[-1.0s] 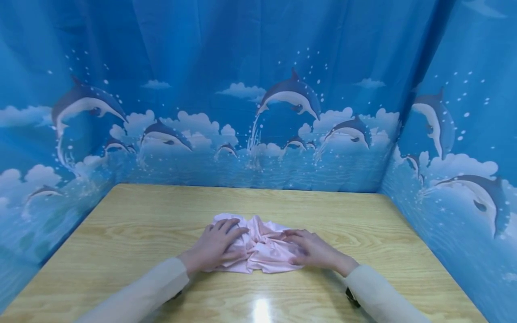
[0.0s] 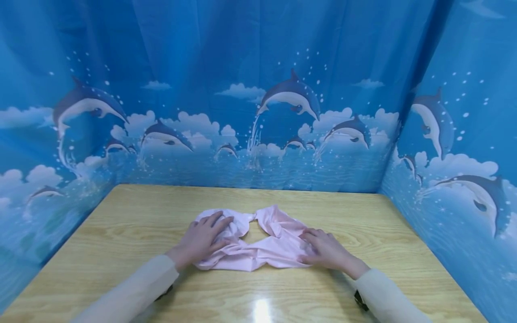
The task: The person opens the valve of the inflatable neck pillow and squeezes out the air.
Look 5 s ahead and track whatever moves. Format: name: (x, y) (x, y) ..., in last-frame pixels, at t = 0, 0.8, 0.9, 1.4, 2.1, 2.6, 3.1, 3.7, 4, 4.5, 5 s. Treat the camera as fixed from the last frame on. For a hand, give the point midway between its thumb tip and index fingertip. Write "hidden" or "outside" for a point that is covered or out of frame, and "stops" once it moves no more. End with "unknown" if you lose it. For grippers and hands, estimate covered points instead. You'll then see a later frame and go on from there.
left hand: (231, 230) (231, 232) (230, 231) (225, 227) (215, 238) (207, 244) (214, 244) (204, 247) stops

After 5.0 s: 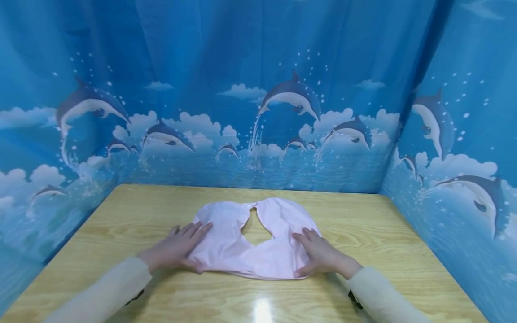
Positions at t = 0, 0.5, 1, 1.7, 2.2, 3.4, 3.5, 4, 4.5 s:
left hand: (206, 246) (204, 245) (203, 245) (222, 235) stops
right hand: (294, 254) (296, 254) (297, 253) (274, 255) (263, 272) (259, 284) (258, 285) (245, 278) (239, 286)

